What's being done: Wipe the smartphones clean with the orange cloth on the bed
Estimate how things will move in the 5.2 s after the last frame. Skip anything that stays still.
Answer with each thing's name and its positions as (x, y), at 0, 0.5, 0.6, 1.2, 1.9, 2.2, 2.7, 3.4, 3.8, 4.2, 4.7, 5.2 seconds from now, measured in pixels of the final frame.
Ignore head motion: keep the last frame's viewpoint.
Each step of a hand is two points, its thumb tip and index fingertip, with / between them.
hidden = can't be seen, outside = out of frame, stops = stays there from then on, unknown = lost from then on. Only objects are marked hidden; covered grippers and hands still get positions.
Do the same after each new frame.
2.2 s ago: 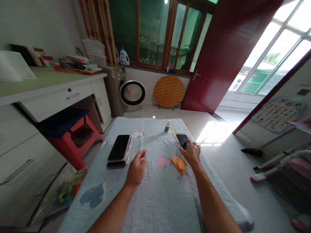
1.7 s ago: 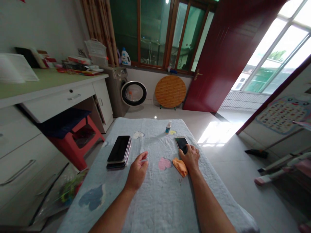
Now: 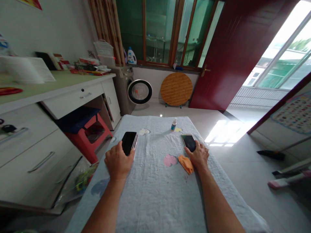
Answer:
black smartphone: (128, 143) (128, 143) (128, 143) (127, 143) (127, 143) (129, 142) (154, 152) (157, 157) (160, 160) (162, 160) (161, 157) (163, 157)
orange cloth: (186, 164) (186, 164) (186, 164) (186, 164) (186, 164) (186, 164) (186, 164) (179, 160) (168, 155) (163, 152) (161, 166) (166, 151)
left hand: (132, 148)/(121, 142) (131, 148)/(121, 142) (131, 148)/(121, 142) (129, 147)/(121, 141) (129, 147)/(123, 139) (131, 146)/(124, 137) (154, 157)/(153, 146) (161, 166)/(156, 152) (162, 177)/(161, 157) (167, 175)/(162, 160) (165, 169)/(160, 159) (165, 169)/(161, 156)
right hand: (187, 147)/(195, 141) (188, 148)/(195, 141) (188, 148)/(195, 141) (189, 147)/(196, 140) (188, 146)/(194, 139) (188, 145)/(194, 138) (182, 150)/(184, 151) (181, 161)/(179, 160) (169, 154)/(168, 154) (164, 155)/(161, 155) (164, 167)/(160, 169) (167, 154)/(163, 154)

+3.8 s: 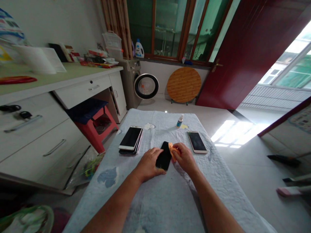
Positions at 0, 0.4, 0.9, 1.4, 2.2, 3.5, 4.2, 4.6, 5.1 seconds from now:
orange cloth: (173, 151) (168, 148) (165, 161) (171, 147) (171, 141) (164, 140) (165, 159) (169, 149) (164, 140)
left hand: (166, 172)/(166, 152) (171, 171)/(166, 156) (169, 165)/(165, 155) stops
right hand: (174, 150)/(173, 150) (169, 151)/(165, 151) (169, 163)/(164, 165) (172, 150)/(168, 150) (171, 142)/(168, 142) (163, 140)/(162, 141) (168, 163)/(162, 165) (172, 151)/(167, 151) (165, 140)/(162, 141)

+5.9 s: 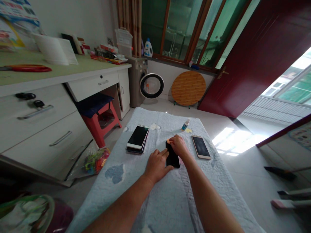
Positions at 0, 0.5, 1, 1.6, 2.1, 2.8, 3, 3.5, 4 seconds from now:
orange cloth: (169, 141) (174, 141) (167, 142) (169, 161) (174, 143) (176, 158) (175, 144) (175, 158) (175, 158)
right hand: (171, 141)/(168, 142) (176, 143)/(173, 141) (169, 143)/(166, 144) (174, 163)/(169, 166) (176, 144)/(172, 143) (181, 160)/(175, 160) (178, 147)/(173, 145) (178, 161)/(173, 162) (180, 160)/(173, 160)

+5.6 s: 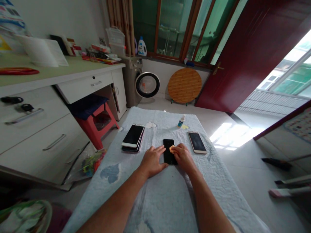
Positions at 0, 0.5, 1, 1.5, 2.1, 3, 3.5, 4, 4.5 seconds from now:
orange cloth: (172, 150) (163, 158) (174, 161) (173, 146) (173, 149) (172, 142) (164, 139) (164, 140) (167, 146)
left hand: (168, 165)/(167, 148) (167, 164)/(167, 149) (167, 164)/(167, 149) (167, 164)/(167, 149) (167, 164)/(167, 149) (167, 165)/(167, 148) (167, 164)/(168, 149) (168, 165)/(168, 152) (169, 165)/(169, 158)
right hand: (176, 153)/(170, 150) (165, 160)/(161, 162) (180, 163)/(173, 165) (175, 149)/(170, 147) (176, 151)/(170, 150) (173, 144)/(169, 143) (166, 138)/(163, 140) (166, 140)/(163, 142) (168, 147)/(164, 148)

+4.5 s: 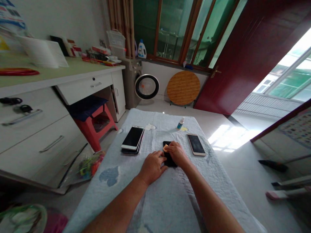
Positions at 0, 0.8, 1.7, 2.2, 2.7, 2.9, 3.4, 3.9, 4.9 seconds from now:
orange cloth: (166, 148) (163, 139) (167, 140) (176, 146) (179, 169) (179, 167) (175, 143) (164, 137) (162, 142)
right hand: (168, 149)/(164, 151) (165, 140)/(163, 140) (169, 140)/(166, 140) (176, 147)/(173, 147) (179, 164)/(176, 167) (179, 165)/(177, 168) (176, 143)/(174, 145) (165, 140)/(164, 140) (162, 143)/(161, 144)

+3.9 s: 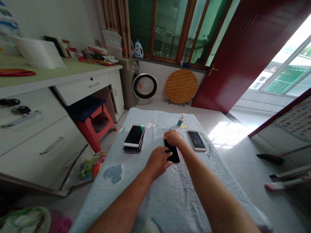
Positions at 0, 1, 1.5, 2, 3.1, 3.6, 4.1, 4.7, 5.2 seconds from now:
orange cloth: (165, 135) (163, 139) (164, 145) (171, 138) (181, 164) (173, 162) (170, 165) (170, 166) (183, 165)
left hand: (171, 163)/(172, 154) (173, 164)/(170, 158) (172, 164)/(170, 158) (173, 163)/(170, 158) (171, 158)/(170, 153) (165, 158)/(170, 153) stops
right hand: (166, 137)/(165, 138) (164, 140)/(162, 141) (164, 146)/(163, 147) (172, 137)/(170, 138) (182, 163)/(180, 165) (174, 162)/(172, 164) (170, 166)/(168, 169) (170, 166)/(168, 170) (183, 164)/(182, 170)

